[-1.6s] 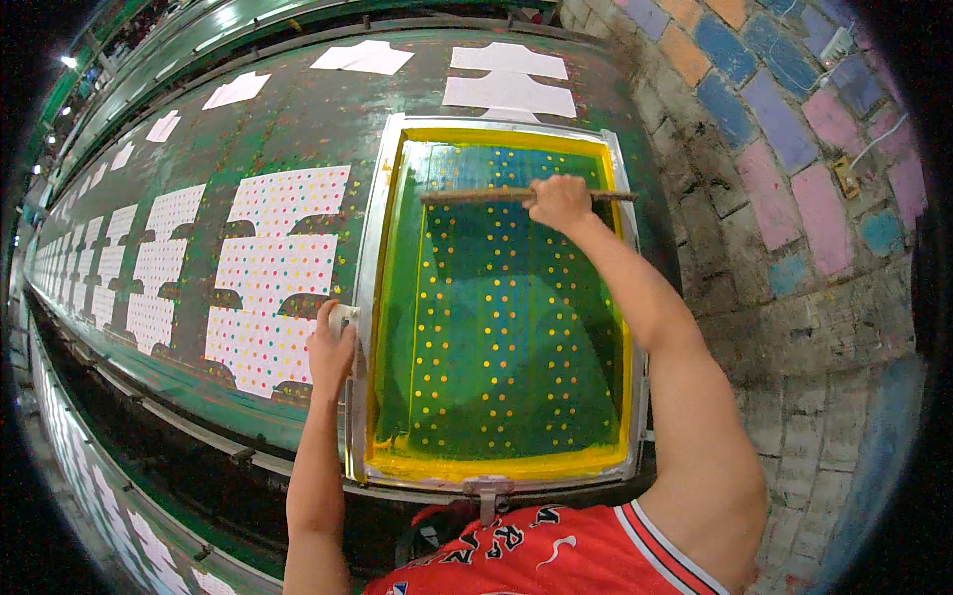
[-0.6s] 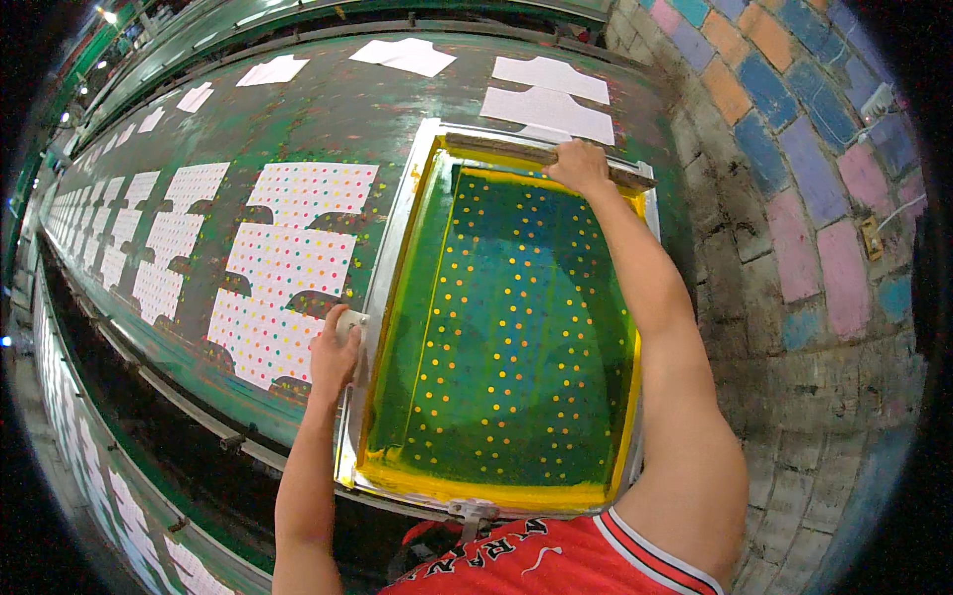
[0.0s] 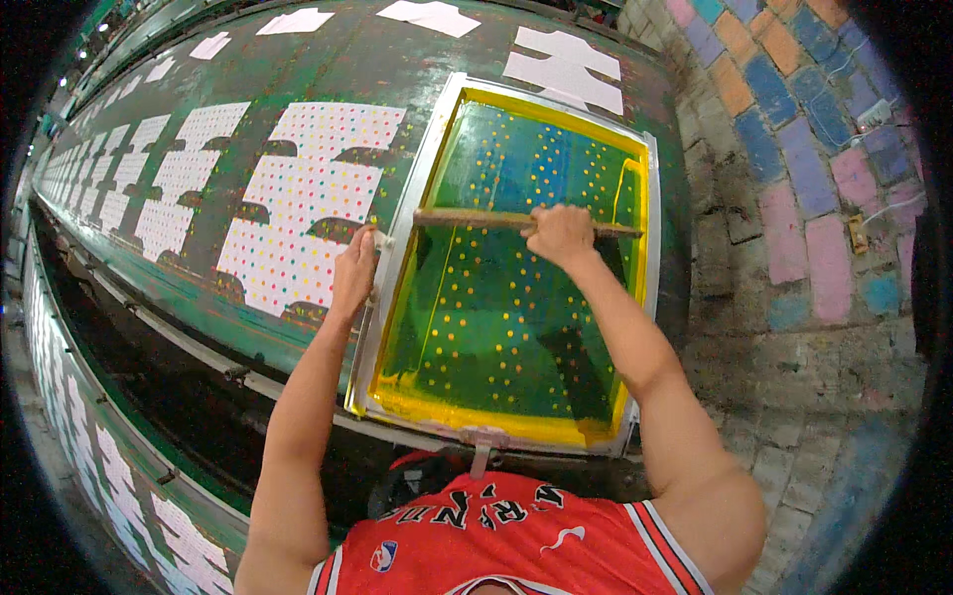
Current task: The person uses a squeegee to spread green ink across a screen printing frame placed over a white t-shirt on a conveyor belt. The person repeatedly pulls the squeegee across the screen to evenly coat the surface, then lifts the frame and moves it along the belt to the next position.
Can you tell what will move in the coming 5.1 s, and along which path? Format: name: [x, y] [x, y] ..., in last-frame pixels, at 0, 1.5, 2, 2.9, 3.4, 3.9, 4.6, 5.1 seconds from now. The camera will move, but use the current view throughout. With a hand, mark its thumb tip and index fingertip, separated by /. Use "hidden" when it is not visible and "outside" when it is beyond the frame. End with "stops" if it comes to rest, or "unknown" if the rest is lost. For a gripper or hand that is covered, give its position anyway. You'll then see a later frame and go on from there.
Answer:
aluminium screen printing frame with green dotted mesh: [517, 260] [523, 271] [523, 262] [528, 264] [532, 272] [535, 272] [530, 260] [523, 248]
wooden squeegee with yellow blade: [529, 223] [502, 350] [560, 157] [567, 199] [524, 415] [520, 425] [559, 213] [560, 116]
right hand: [530, 235]/[540, 224] [518, 364]/[538, 346] [557, 166]/[568, 159] [568, 206]/[578, 198] [531, 427]/[537, 418] [531, 436]/[537, 428] [556, 224]/[568, 220] [562, 124]/[571, 119]

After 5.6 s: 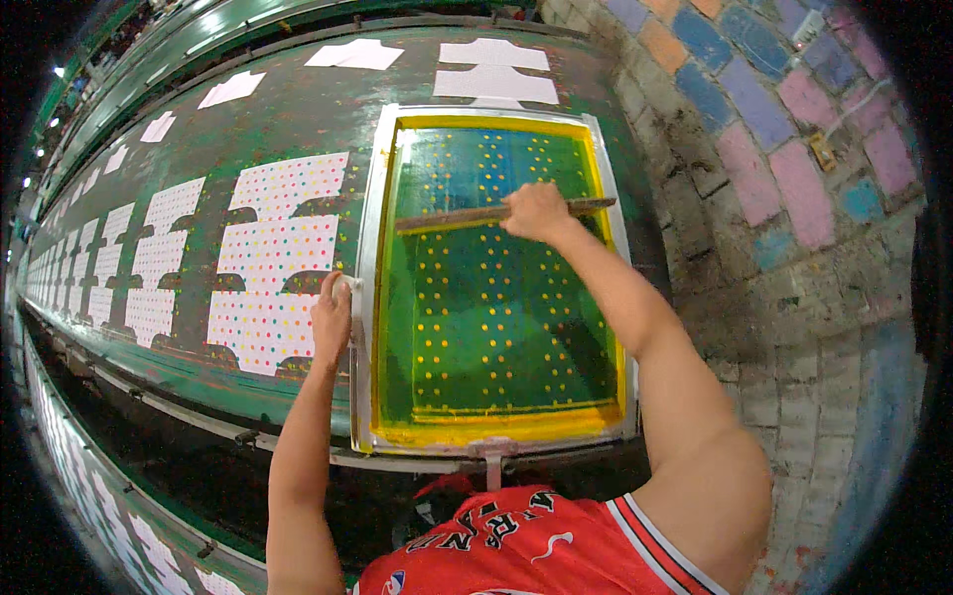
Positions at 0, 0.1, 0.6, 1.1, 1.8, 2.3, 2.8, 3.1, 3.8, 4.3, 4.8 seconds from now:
aluminium screen printing frame with green dotted mesh: [496, 271] [498, 277] [502, 279] [500, 269] [505, 275] [524, 272] [706, 292] [735, 298] [722, 244] [684, 155] [639, 78]
wooden squeegee with yellow blade: [506, 214] [509, 255] [511, 427] [511, 432] [498, 415] [515, 417] [699, 418] [729, 410] [740, 349] [730, 256] [702, 156]
left hand: [345, 284]/[338, 273] [345, 283]/[338, 271] [345, 274]/[339, 258] [340, 271]/[336, 258] [331, 277]/[328, 261] [333, 263]/[331, 245] [563, 298]/[543, 273] [629, 300]/[611, 280] [616, 272]/[596, 257] [583, 194]/[560, 188] [569, 117]/[548, 118]
right hand: [508, 223]/[516, 210] [510, 266]/[519, 252] [511, 443]/[525, 429] [561, 421]/[576, 395] [635, 339]/[634, 342] [659, 328]/[654, 334] [780, 333]/[775, 344] [797, 335]/[792, 345] [787, 264]/[781, 275] [757, 174]/[755, 187] [705, 89]/[702, 97]

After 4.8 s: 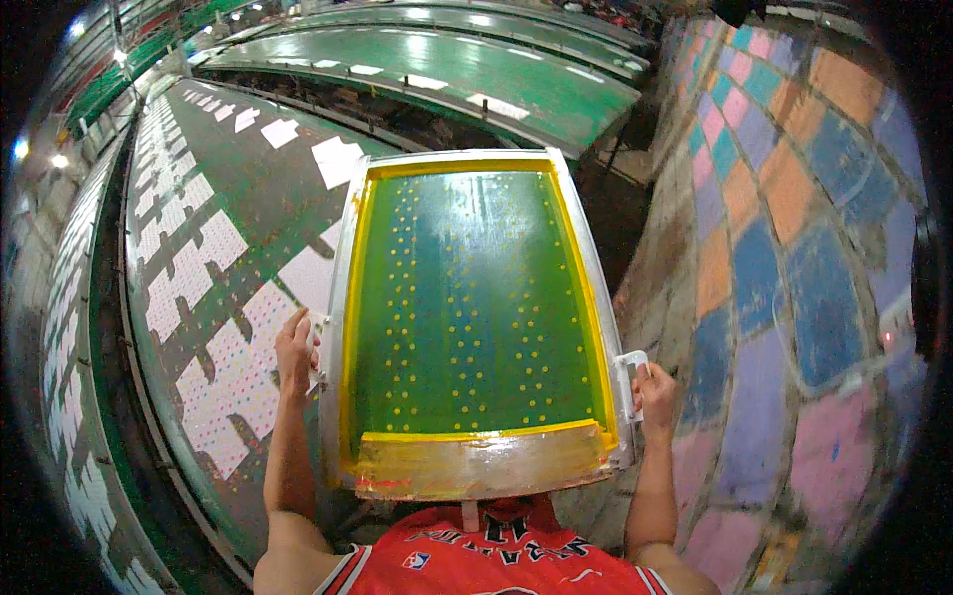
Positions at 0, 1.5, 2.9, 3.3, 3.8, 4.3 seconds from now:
aluminium screen printing frame with green dotted mesh: [469, 312] [567, 114] [613, 70] stops
wooden squeegee with yellow blade: [482, 463] [609, 163] [640, 92] stops
left hand: [305, 320]/[308, 310] [488, 123]/[478, 125] [574, 68]/[567, 69] [582, 68]/[575, 69] stops
right hand: [640, 367]/[632, 375] [641, 132]/[638, 137] [650, 80]/[648, 84] stops

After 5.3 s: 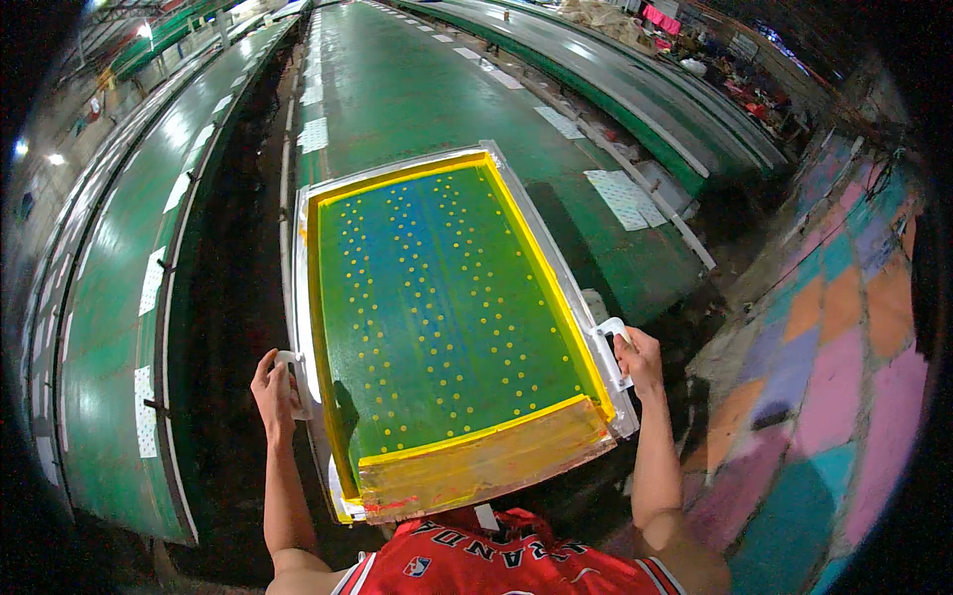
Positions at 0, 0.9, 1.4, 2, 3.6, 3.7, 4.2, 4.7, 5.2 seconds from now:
aluminium screen printing frame with green dotted mesh: [441, 324] [448, 320] [437, 322] [426, 340] [428, 345] [427, 343] [427, 336] [421, 337] [425, 329]
left hand: [279, 363]/[276, 349] [278, 360]/[274, 346] [280, 373]/[277, 359] [277, 415]/[270, 401] [294, 423]/[285, 411] [295, 423]/[286, 411] [300, 411]/[291, 399] [292, 419]/[283, 406] [290, 404]/[281, 392]
right hand: [616, 339]/[609, 340] [609, 335]/[608, 334] [609, 332]/[605, 331] [595, 331]/[594, 328] [592, 329]/[592, 318] [591, 329]/[593, 317] [589, 331]/[592, 317] [588, 332]/[592, 312] [589, 331]/[598, 309]

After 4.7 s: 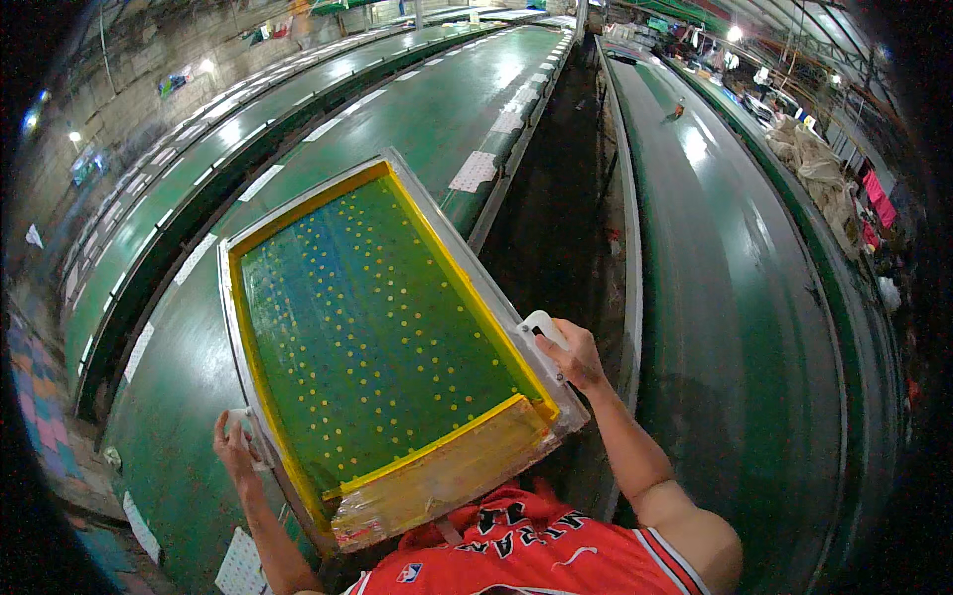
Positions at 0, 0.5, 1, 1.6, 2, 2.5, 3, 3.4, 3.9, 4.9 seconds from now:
aluminium screen printing frame with green dotted mesh: [372, 342] [377, 334] [370, 358] [368, 354] [365, 353] [365, 342] [360, 315] [369, 280] [398, 231] [451, 168]
wooden squeegee with yellow blade: [441, 476] [440, 472] [402, 498] [406, 490] [398, 486] [384, 472] [369, 440] [368, 407] [383, 348] [449, 252]
left hand: [234, 421]/[227, 409] [235, 404]/[227, 394] [231, 394]/[225, 378] [232, 401]/[223, 387] [238, 393]/[231, 380] [247, 369]/[241, 356] [241, 340]/[237, 327] [249, 302]/[247, 290] [274, 251]/[274, 240] [338, 201]/[335, 194]
right hand: [537, 339]/[542, 326] [538, 337]/[547, 323] [535, 397]/[547, 383] [525, 385]/[539, 365] [520, 387]/[535, 370] [516, 397]/[532, 387] [498, 360]/[515, 354] [499, 329]/[516, 327] [518, 282]/[535, 285] [552, 194]/[568, 194]

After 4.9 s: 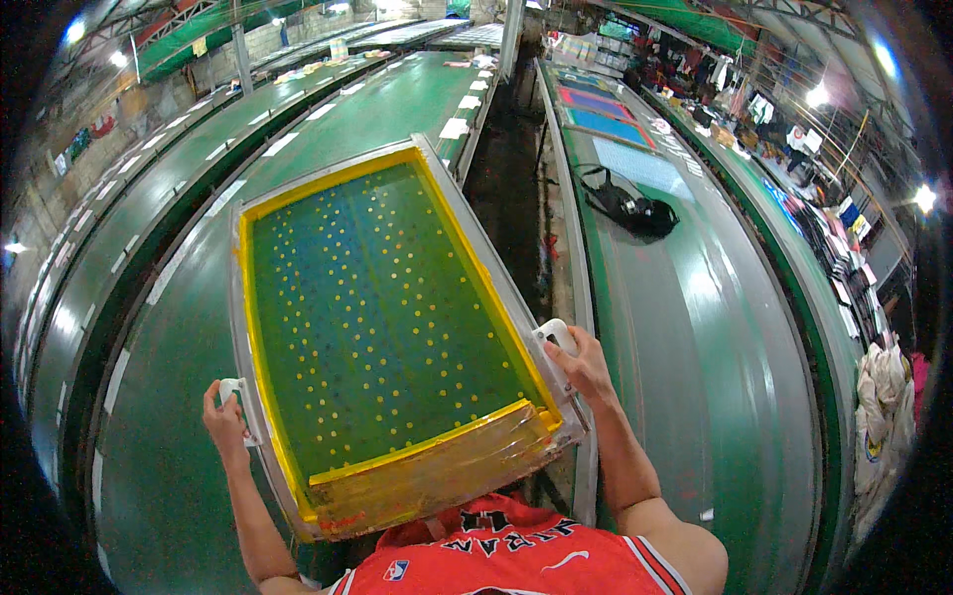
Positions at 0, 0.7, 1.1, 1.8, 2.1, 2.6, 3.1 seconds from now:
aluminium screen printing frame with green dotted mesh: [381, 327] [409, 226] [422, 195] [446, 146] [451, 133] [457, 112] [481, 93]
wooden squeegee with yellow blade: [430, 472] [440, 344] [450, 293] [468, 212] [472, 190] [479, 159] [493, 130]
left hand: [229, 396]/[220, 381] [265, 285]/[256, 275] [289, 246]/[280, 237] [336, 182]/[329, 176] [352, 159]/[344, 154] [369, 129]/[361, 126] [408, 100]/[401, 97]
right hand: [546, 348]/[558, 332] [537, 252]/[546, 252] [533, 217]/[541, 219] [536, 164]/[543, 168] [530, 151]/[536, 155] [527, 129]/[531, 134] [540, 113]/[545, 117]

